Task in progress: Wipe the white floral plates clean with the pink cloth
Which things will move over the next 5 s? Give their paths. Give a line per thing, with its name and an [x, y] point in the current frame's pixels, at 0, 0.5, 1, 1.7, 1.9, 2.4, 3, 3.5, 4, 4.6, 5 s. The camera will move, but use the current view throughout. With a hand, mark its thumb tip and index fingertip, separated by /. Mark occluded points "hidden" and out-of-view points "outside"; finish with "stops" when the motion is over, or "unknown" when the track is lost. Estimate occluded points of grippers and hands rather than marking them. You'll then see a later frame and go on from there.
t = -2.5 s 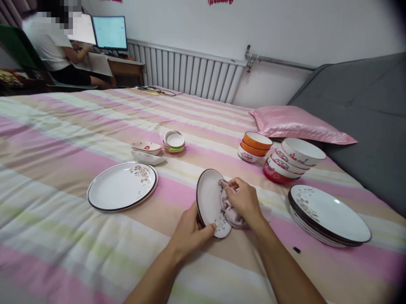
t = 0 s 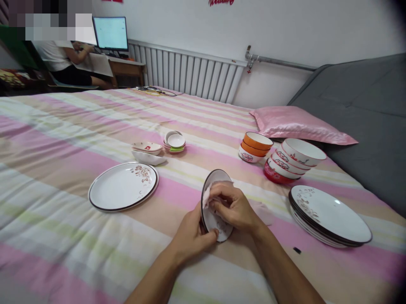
small white floral plate: [216, 209] [218, 214] [222, 209] [214, 204] [201, 193] [210, 194] [212, 214] [212, 214] [212, 222] [211, 215] [212, 216]
pink cloth: [219, 196] [215, 192] [240, 207] [247, 204] [255, 199] [258, 198] [247, 202] [247, 203] [241, 206] [237, 212] [230, 210]
left hand: [214, 231]/[217, 211] [215, 234]/[217, 219] [217, 238]/[221, 222] [208, 221]/[211, 209] [194, 207]/[196, 201] [194, 209]/[200, 194] [221, 256]/[231, 220] [201, 209]/[184, 194] stops
right hand: [212, 201]/[206, 201] [222, 190]/[207, 186] [241, 180]/[231, 173] [249, 179]/[248, 168] [262, 168]/[266, 163] [274, 167]/[279, 162] [257, 172]/[252, 159] [214, 196]/[207, 183] [202, 207]/[188, 197] [217, 194]/[209, 187] [229, 204]/[222, 201]

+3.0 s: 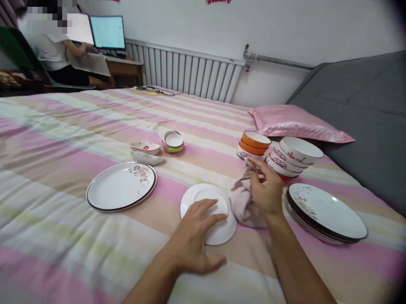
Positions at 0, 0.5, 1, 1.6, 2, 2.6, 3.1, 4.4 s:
small white floral plate: [209, 213] [209, 213] [210, 221] [209, 214] [210, 214] [209, 214] [204, 205] [206, 203]
pink cloth: [244, 200] [244, 202] [239, 204] [235, 210] [228, 208] [240, 225] [230, 231] [247, 221]
left hand: [218, 254]/[228, 218] [199, 208]/[182, 193] [199, 210]/[184, 194] [201, 210]/[183, 195] [201, 209]/[184, 194] [201, 209]/[184, 195] [189, 199]/[183, 190] [175, 196]/[180, 189]
right hand: [254, 170]/[249, 158] [212, 195]/[205, 182] [199, 206]/[186, 196] [215, 193]/[207, 186] [226, 203]/[220, 199] [233, 227]/[232, 218] [211, 242]/[210, 230] [189, 225]/[179, 217]

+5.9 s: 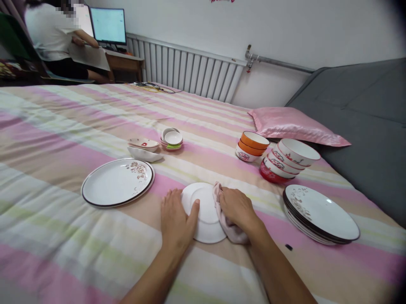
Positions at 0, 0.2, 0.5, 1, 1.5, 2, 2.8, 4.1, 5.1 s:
small white floral plate: [206, 212] [206, 212] [206, 212] [202, 208] [204, 210] [210, 195] [213, 201] [208, 196] [205, 198]
pink cloth: [230, 225] [231, 223] [231, 220] [230, 212] [234, 214] [241, 207] [247, 204] [248, 202] [234, 212]
left hand: [194, 200]/[183, 191] [197, 205]/[183, 191] [197, 206]/[184, 191] [192, 197]/[174, 183] [201, 203]/[191, 190] [207, 210]/[200, 192] [209, 218]/[206, 207] [205, 208]/[202, 196] [207, 211]/[204, 202]
right hand: [222, 196]/[221, 196] [218, 191]/[219, 190] [215, 188]/[216, 188] [215, 183]/[216, 179] [219, 181]/[221, 186] [235, 170]/[233, 177] [254, 165]/[247, 172] [252, 167]/[250, 169] [229, 182]/[228, 169]

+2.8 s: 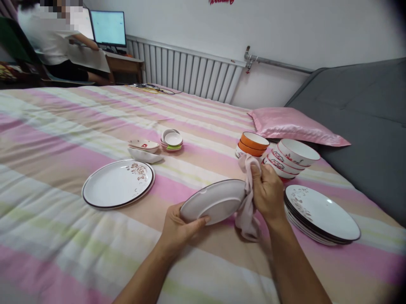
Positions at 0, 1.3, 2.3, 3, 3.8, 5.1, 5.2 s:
small white floral plate: [214, 202] [208, 196] [206, 199] [208, 201] [211, 202] [216, 199] [213, 202]
pink cloth: [247, 205] [249, 203] [235, 212] [233, 215] [229, 216] [234, 215] [230, 218]
left hand: [209, 219]/[207, 208] [206, 209]/[203, 197] [208, 212]/[205, 203] [210, 217]/[208, 206] [215, 217]/[213, 209] [212, 213]/[204, 196] [210, 212]/[201, 194]
right hand: [254, 166]/[247, 172] [252, 168]/[250, 170] [229, 183]/[229, 170] [233, 180]/[230, 177] [237, 181]/[229, 186] [251, 181]/[244, 193] [243, 188]/[238, 200]

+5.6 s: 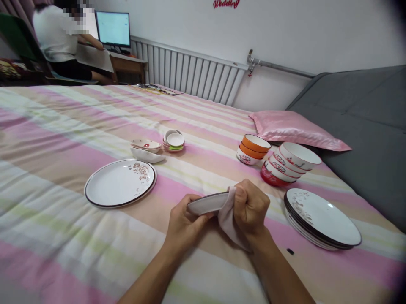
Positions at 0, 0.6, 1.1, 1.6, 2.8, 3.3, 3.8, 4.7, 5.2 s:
small white floral plate: [213, 203] [213, 198] [208, 192] [202, 188] [214, 199] stops
pink cloth: [229, 220] [231, 217] [229, 215] [231, 215] [238, 214] [238, 214] [238, 213] [239, 218] [240, 218]
left hand: [213, 211]/[205, 202] [207, 207]/[201, 199] [201, 201]/[194, 188] [195, 195]/[187, 185] [209, 214]/[199, 206] [206, 207]/[198, 191] stops
right hand: [239, 188]/[234, 200] [246, 180]/[237, 190] [240, 176]/[234, 187] [226, 178]/[223, 175] [233, 197]/[226, 173] [229, 196]/[225, 173] [231, 195]/[231, 182] [227, 189]/[226, 170] [232, 192]/[232, 172]

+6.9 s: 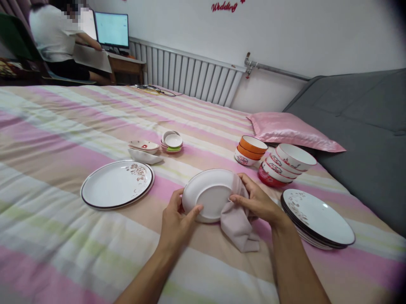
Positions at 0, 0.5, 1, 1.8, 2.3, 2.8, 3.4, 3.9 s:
small white floral plate: [211, 196] [211, 195] [212, 196] [225, 193] [216, 200] [216, 200] [212, 195] [213, 198]
pink cloth: [237, 221] [238, 221] [238, 221] [247, 213] [240, 221] [240, 221] [238, 215] [232, 224]
left hand: [200, 205]/[191, 192] [199, 204]/[191, 191] [200, 204]/[191, 191] [212, 222]/[209, 201] [204, 211]/[198, 187] [204, 209]/[200, 186] [200, 206]/[192, 184] [202, 209]/[196, 186]
right hand: [231, 196]/[230, 183] [232, 197]/[231, 171] [233, 198]/[231, 185] [246, 195]/[247, 168] [236, 201]/[222, 183] [232, 200]/[223, 183] [230, 192]/[227, 173] [231, 183]/[223, 181]

